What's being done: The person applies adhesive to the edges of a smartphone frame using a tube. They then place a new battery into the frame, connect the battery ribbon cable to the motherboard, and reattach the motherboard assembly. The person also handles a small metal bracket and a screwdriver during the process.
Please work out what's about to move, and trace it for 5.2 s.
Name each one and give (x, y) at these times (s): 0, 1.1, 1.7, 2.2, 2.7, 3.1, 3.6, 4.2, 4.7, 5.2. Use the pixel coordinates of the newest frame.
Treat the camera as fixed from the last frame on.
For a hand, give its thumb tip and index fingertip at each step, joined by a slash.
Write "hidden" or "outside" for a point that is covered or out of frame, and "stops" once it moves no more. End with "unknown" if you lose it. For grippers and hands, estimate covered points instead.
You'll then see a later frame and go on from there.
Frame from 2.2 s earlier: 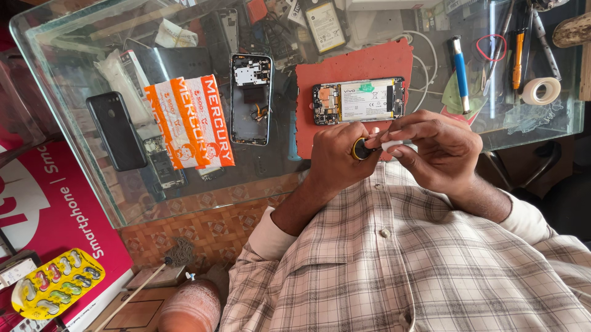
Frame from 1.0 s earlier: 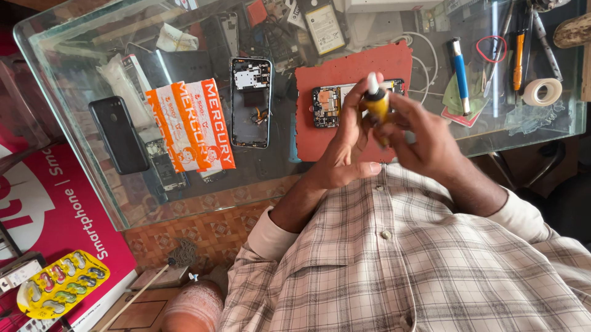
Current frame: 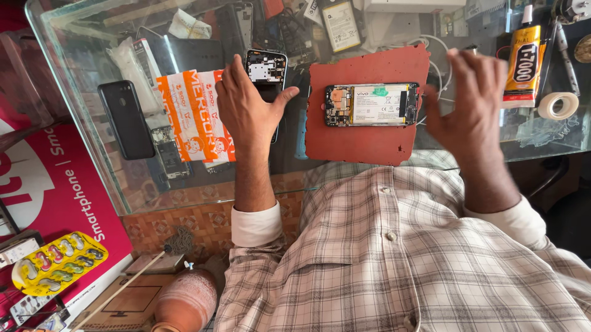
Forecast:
light blue phone housing frame: (268, 92) (261, 103) (233, 108) (376, 115) (387, 123) (375, 141) (370, 143) stops
metal motherboard cover bracket: (262, 71) (252, 77) (208, 81) (344, 108) (331, 126) (323, 141) (325, 142) hidden hidden hidden
left hand: (293, 88)/(235, 55) (270, 90)/(247, 75) (219, 109)/(212, 70) (319, 121)/(334, 87) (321, 126)/(316, 118) (326, 146)/(327, 130) (332, 150)/(344, 142) (335, 143)/(343, 132) stops
right hand: (432, 83)/(455, 55) (306, 160)/(286, 135) (309, 151)/(294, 133) (397, 120)/(390, 114) (429, 130)/(430, 124) (404, 156)/(394, 150) (383, 153)/(377, 145) (369, 119)/(363, 112) (367, 121)/(358, 114) (369, 122)/(367, 113)

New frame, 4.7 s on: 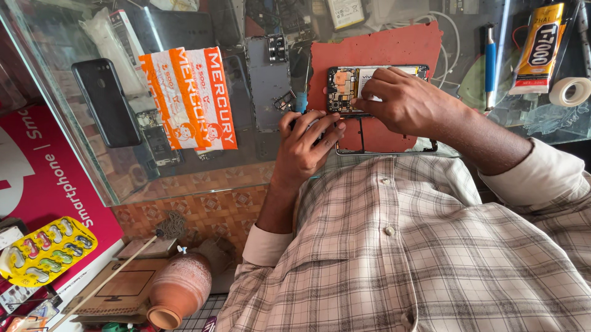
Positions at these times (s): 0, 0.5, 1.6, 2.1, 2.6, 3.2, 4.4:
right hand: (367, 113)/(358, 105) (369, 113)/(368, 104) (369, 110)/(382, 109) (371, 116)/(361, 106) stops

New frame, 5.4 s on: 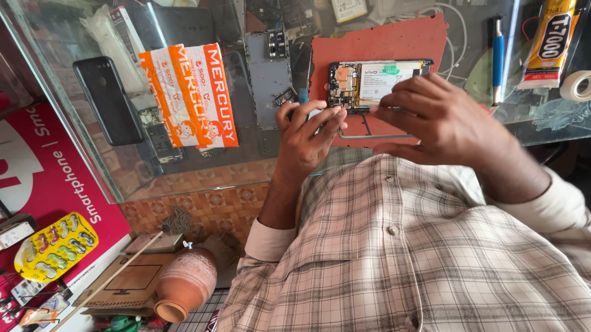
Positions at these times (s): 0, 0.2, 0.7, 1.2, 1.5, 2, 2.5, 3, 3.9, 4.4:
light blue phone housing frame: (369, 125) (371, 126) (373, 119) (372, 122) (373, 124) (373, 124) (375, 119) stops
metal motherboard cover bracket: (316, 117) (314, 123) (318, 129) (301, 97) (328, 85) (345, 86) (345, 87) (351, 89) stops
left hand: (339, 125)/(342, 110) (330, 130)/(313, 95) (318, 150)/(314, 102) (296, 104)/(289, 91) (325, 100)/(312, 88) (345, 116)/(323, 82) (346, 113)/(338, 67) (344, 111)/(356, 84) (346, 103)/(348, 83) (349, 104)/(348, 86)
right hand: (386, 136)/(380, 110) (385, 118)/(378, 107) (387, 115)/(382, 101) (387, 122)/(380, 110) (386, 125)/(380, 112) (382, 125)/(377, 112) (387, 119)/(382, 102) stops

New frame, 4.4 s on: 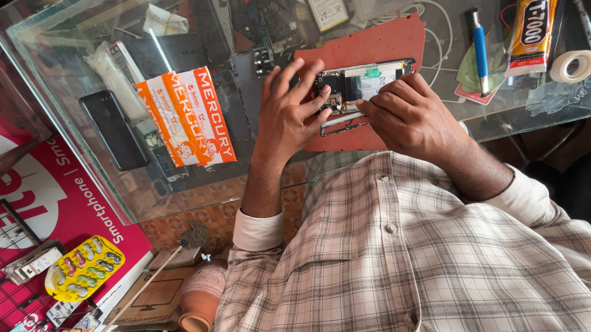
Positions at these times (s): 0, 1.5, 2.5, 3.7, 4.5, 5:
light blue phone housing frame: (357, 120) (364, 92) (363, 91) (366, 87) (355, 86) (362, 82)
left hand: (331, 109)/(328, 92) (337, 119)/(323, 76) (335, 124)/(316, 69) (339, 118)/(325, 67) (335, 116)/(313, 66) (322, 111)/(317, 69)
right hand: (367, 119)/(359, 105) (396, 119)/(399, 56) (403, 115)/(402, 57) (404, 111)/(410, 54) (370, 118)/(398, 50) (391, 107)/(398, 47)

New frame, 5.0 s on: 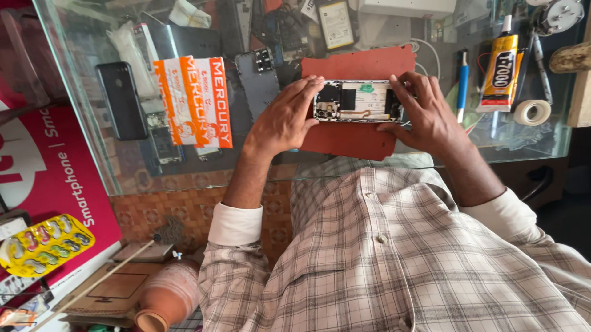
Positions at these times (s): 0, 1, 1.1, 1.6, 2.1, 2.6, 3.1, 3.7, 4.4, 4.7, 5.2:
light blue phone housing frame: (357, 101) (345, 92) (343, 92) (350, 90) (349, 106) (358, 126) (362, 131) (359, 128) (360, 128) (349, 123) (341, 119)
opened Vivo smartphone with battery: (359, 101) (345, 94) (343, 94) (350, 91) (349, 109) (358, 127) (362, 132) (359, 130) (360, 129) (349, 125) (341, 121)
left hand: (317, 122)/(320, 81) (326, 97)/(331, 85) (328, 97)/(330, 83) (342, 95)/(345, 83) (324, 117)/(323, 92) (342, 135)/(350, 116) (340, 138)/(354, 120) (342, 136)/(351, 122) (351, 130)/(353, 121) (322, 126)/(318, 119) (319, 129)/(319, 108)
right hand: (379, 129)/(393, 77) (362, 95)/(357, 85) (361, 94)/(356, 85) (359, 98)/(353, 83) (362, 113)/(366, 102) (362, 129)/(367, 115) (365, 138)/(370, 125) (366, 141)/(374, 117) (366, 130)/(373, 122) (356, 134)/(364, 106) (370, 122)/(375, 111)

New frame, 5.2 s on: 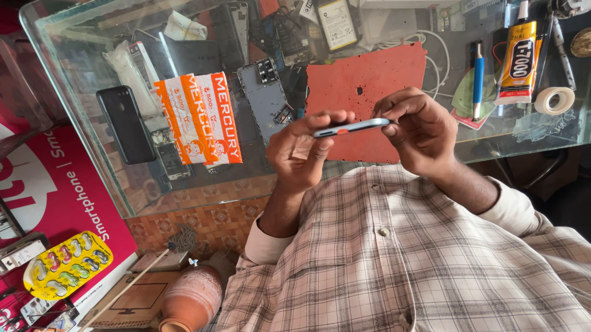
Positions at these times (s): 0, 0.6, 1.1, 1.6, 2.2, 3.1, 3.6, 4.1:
light blue phone housing frame: (352, 127) (365, 136) (365, 118) (357, 112) (356, 117) (369, 134) (368, 121) (366, 105)
opened Vivo smartphone with battery: (352, 129) (365, 136) (365, 119) (357, 113) (356, 118) (369, 135) (368, 121) (366, 105)
left hand: (331, 140)/(328, 119) (359, 136)/(366, 119) (350, 129)/(353, 113) (341, 131)/(336, 108) (344, 143)/(332, 109) (350, 143)/(358, 123) (346, 119)/(347, 113) (350, 127)/(349, 109)
right hand: (381, 126)/(386, 114) (373, 134)/(379, 127) (387, 125)/(383, 108) (377, 111)/(383, 104) (364, 119)/(359, 109) (378, 147)/(378, 124) (407, 112)/(400, 122) (412, 110)/(393, 96)

